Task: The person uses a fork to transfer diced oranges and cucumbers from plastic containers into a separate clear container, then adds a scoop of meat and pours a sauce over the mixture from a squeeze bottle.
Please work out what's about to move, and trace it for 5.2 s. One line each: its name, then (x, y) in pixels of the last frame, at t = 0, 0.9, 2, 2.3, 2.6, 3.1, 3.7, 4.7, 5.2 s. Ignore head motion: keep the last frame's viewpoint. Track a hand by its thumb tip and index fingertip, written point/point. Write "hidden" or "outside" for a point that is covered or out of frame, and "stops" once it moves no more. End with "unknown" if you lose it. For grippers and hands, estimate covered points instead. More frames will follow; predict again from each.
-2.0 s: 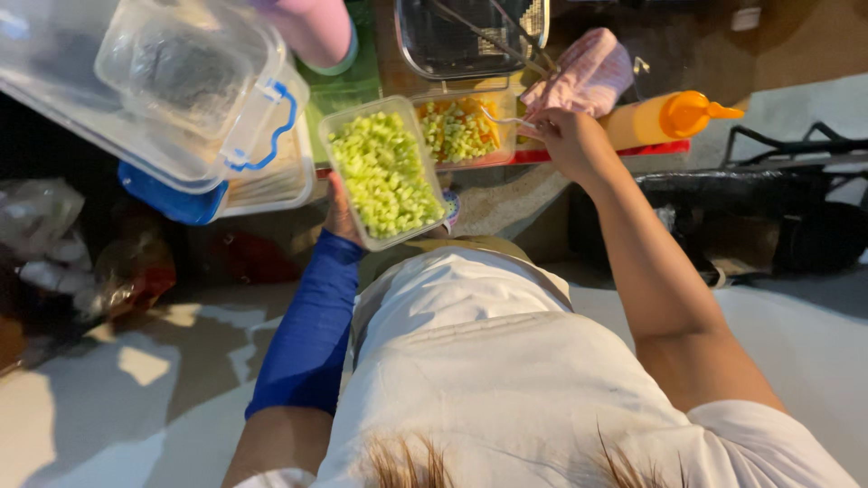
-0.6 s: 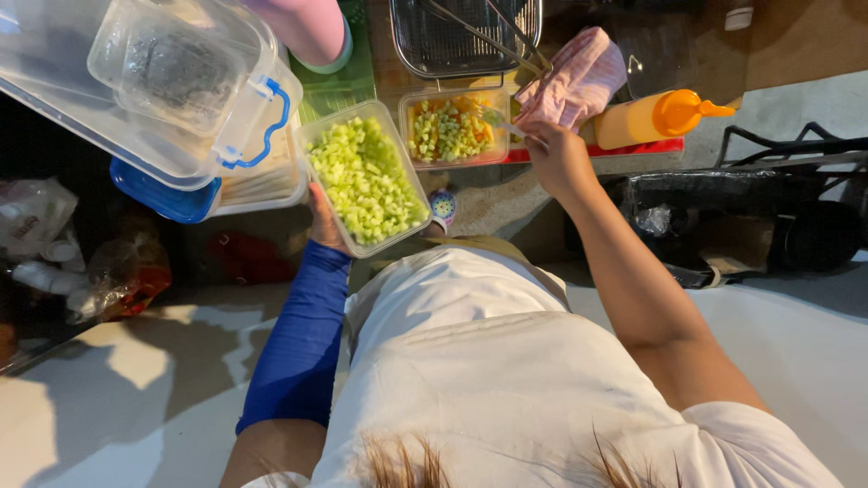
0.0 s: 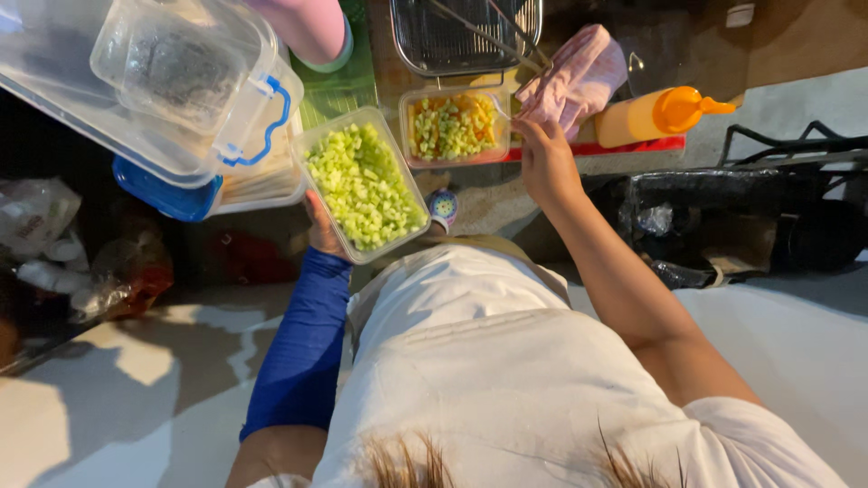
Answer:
clear container of diced cucumber: (362, 186) (390, 168) (366, 189) (298, 181) (130, 210) outside (38, 195) (51, 114) (53, 139)
white plastic fork: (506, 115) (455, 164) (473, 150) (468, 138) (459, 125) hidden hidden hidden hidden
clear plastic lid: (172, 61) (172, 61) (172, 61) (172, 61) (172, 61) (172, 61) (264, 82) outside (38, 136)
left hand: (304, 194)/(338, 154) (335, 171)/(377, 148) (294, 196)/(343, 150) (194, 217)/(264, 124) (45, 297)/(117, 144) outside outside (19, 214)/(66, 126) (14, 210)/(52, 121)
right hand: (526, 145)/(513, 120) (493, 187)/(481, 172) (502, 176)/(490, 156) (493, 143)/(497, 118) (460, 117)/(466, 102) (339, 130)/(326, 103) (305, 45)/(295, 33) outside (43, 107)/(25, 47)

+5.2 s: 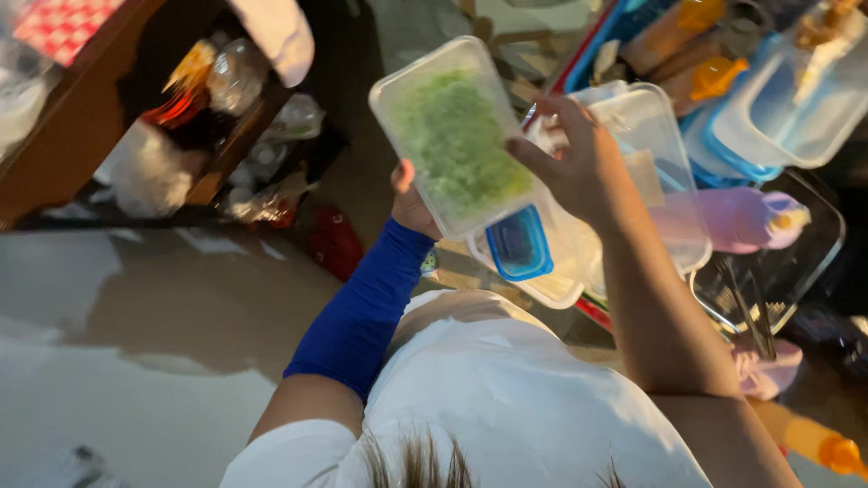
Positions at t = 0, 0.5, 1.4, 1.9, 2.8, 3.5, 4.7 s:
clear container of diced cucumber: (456, 141) (500, 166) (490, 189) (483, 170) (558, 169) hidden (752, 214)
clear plastic lid: (453, 134) (498, 163) (492, 184) (485, 166) (565, 165) hidden (760, 212)
clear container of ground meat: hidden hidden (593, 175) (605, 158) (789, 332) (681, 192) (508, 82)
clear plastic lid with condensation: hidden hidden (599, 170) (611, 152) (822, 326) (689, 185) (502, 64)
left hand: (402, 161)/(457, 127) (450, 178)/(467, 152) (450, 198)/(459, 183) (437, 187)/(447, 177) (583, 149)/(583, 146) (612, 136)/(631, 131) (462, 100)/(499, 74)
right hand: (514, 149)/(532, 112) (541, 161)/(523, 163) (608, 170)/(618, 162) (634, 163)/(642, 162) (853, 377)/(851, 372) (743, 211)/(735, 208) (536, 144)/(550, 130)

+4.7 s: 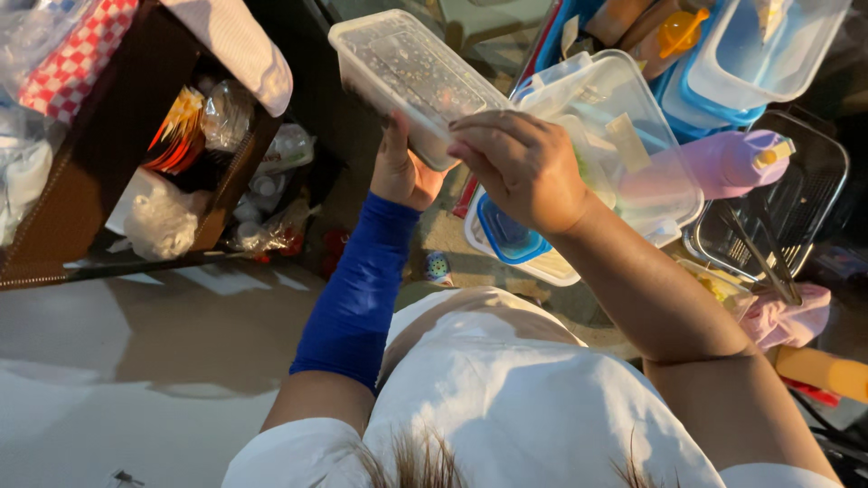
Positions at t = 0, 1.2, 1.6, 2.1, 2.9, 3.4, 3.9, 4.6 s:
white plastic fork: hidden hidden hidden (725, 295) (790, 278) (742, 246) (705, 275) (730, 274)
clear container of ground meat: (418, 95) (434, 153) (465, 160) (516, 161) (676, 249) (686, 253) (673, 247) (700, 250)
clear plastic lid with condensation: (422, 76) (604, 80) (673, 184) (560, 131) stops
left hand: (388, 117)/(426, 84) (384, 160)/(427, 124) (404, 182)/(485, 131) (490, 188)/(550, 167) (633, 216)/(682, 221) (645, 228)/(697, 238) (628, 233)/(654, 227) (651, 224)/(702, 230)
right hand: (452, 150)/(460, 135) (743, 51)/(724, 69) (737, 216)/(714, 225) (723, 310)/(735, 298) (803, 312)/(805, 294) (748, 284)/(754, 263) (719, 300)/(715, 283) (759, 303)/(751, 289)

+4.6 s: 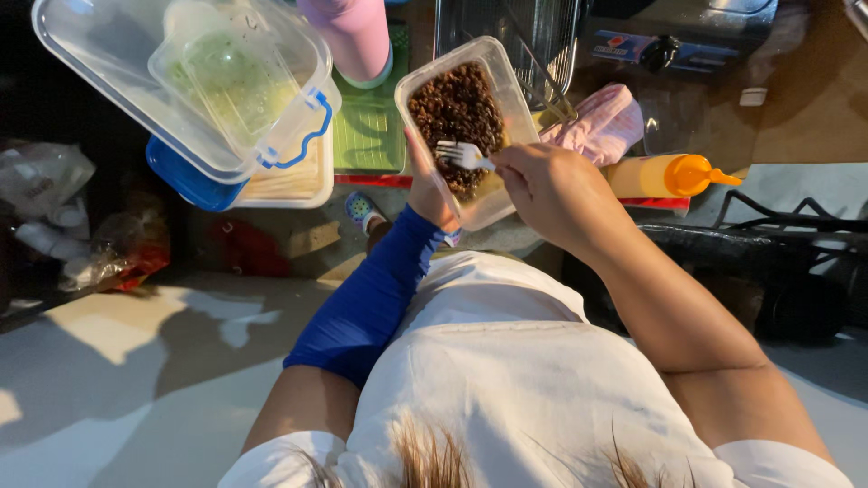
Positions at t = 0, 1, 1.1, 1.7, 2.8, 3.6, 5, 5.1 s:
white plastic fork: (469, 157) (505, 101) (489, 119) (515, 115) (512, 127) (488, 169) (496, 169) (498, 174)
clear container of ground meat: (469, 133) (486, 142) (485, 141) (481, 138) (483, 137) (470, 135) (374, 205) (373, 205)
left hand: (406, 129)/(464, 110) (418, 131)/(487, 118) (418, 129)/(487, 118) (414, 127)/(491, 118) (416, 132)/(486, 114) (406, 137)/(472, 123) (313, 194)/(372, 167) (314, 189)/(371, 163)
right hand: (505, 175)/(497, 163) (532, 137)/(522, 119) (523, 146)/(511, 129) (547, 152)/(539, 136) (538, 162)/(532, 143) (511, 182)/(498, 171) (518, 177)/(511, 169) (516, 183)/(511, 175)

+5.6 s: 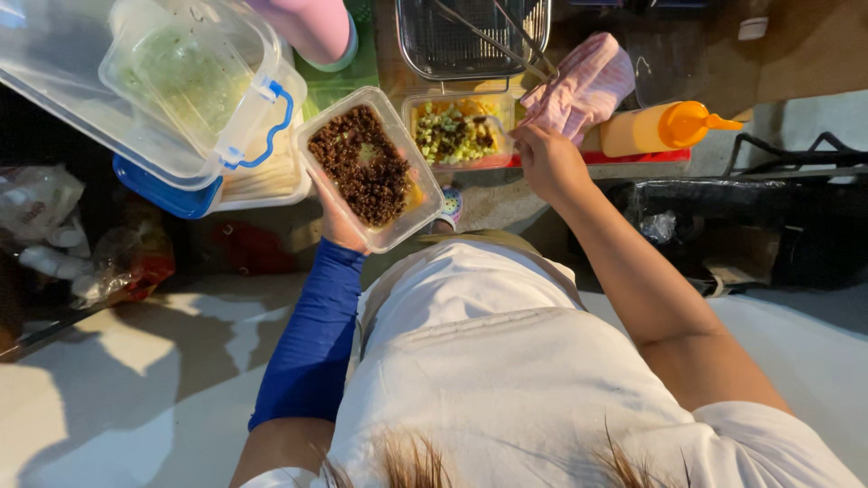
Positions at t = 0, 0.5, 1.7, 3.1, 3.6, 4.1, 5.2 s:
white plastic fork: (502, 129) (503, 125) (461, 152) (496, 138) (482, 110) (480, 122) (480, 122)
clear container of ground meat: (369, 169) (375, 164) (430, 111) (370, 179) (370, 177) (381, 172) (389, 157)
left hand: (303, 158)/(361, 125) (311, 154)/(368, 121) (366, 120)/(421, 93) (310, 183)/(351, 146) (310, 182)/(346, 146) (317, 173)/(354, 138) (326, 153)/(375, 120)
right hand: (525, 141)/(514, 131) (525, 142)/(511, 124) (480, 160)/(472, 153) (515, 143)/(509, 137) (504, 124)/(500, 115) (498, 140)/(492, 132) (513, 148)/(504, 136)

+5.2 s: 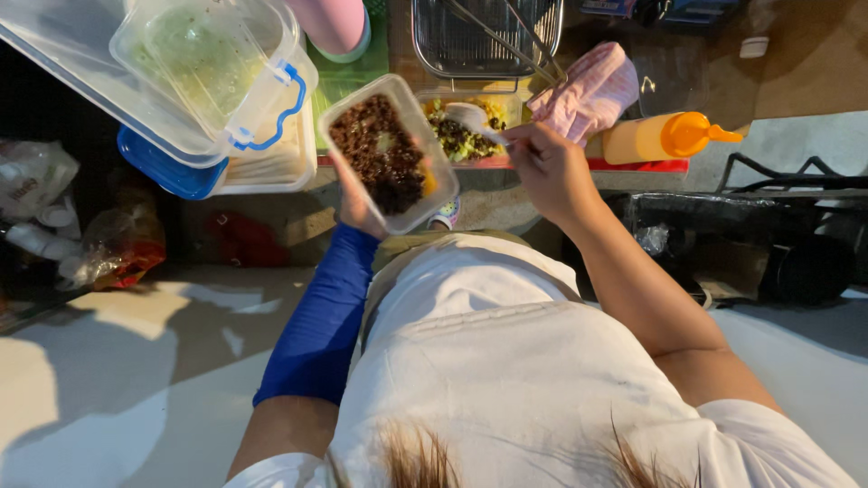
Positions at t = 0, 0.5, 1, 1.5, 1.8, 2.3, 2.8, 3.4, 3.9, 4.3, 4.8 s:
white plastic fork: (480, 125) (437, 162) (460, 164) (513, 143) (495, 152) (460, 147) (483, 114) (484, 131) (428, 155) (482, 142) (512, 130)
clear container of ground meat: (388, 153) (414, 114) (418, 118) (373, 153) (361, 170) (358, 175) (362, 173) (392, 148) (424, 124) (410, 129) (362, 153)
left hand: (325, 144)/(377, 115) (351, 122)/(400, 92) (353, 125)/(405, 105) (313, 150)/(373, 123) (300, 172)/(338, 141) (294, 174)/(349, 139) (300, 175)/(339, 141) (327, 138)/(387, 111) (363, 124)/(424, 108) (347, 129)/(393, 106) (303, 155)/(349, 124)
right hand: (511, 153)/(503, 140) (467, 180)/(463, 172) (483, 174)/(474, 168) (528, 150)/(521, 148) (512, 159)/(508, 156) (481, 152)/(475, 144) (501, 129)/(498, 120) (512, 158)/(505, 146) (456, 174)/(447, 162) (510, 161)/(500, 150) (525, 144)/(522, 133)

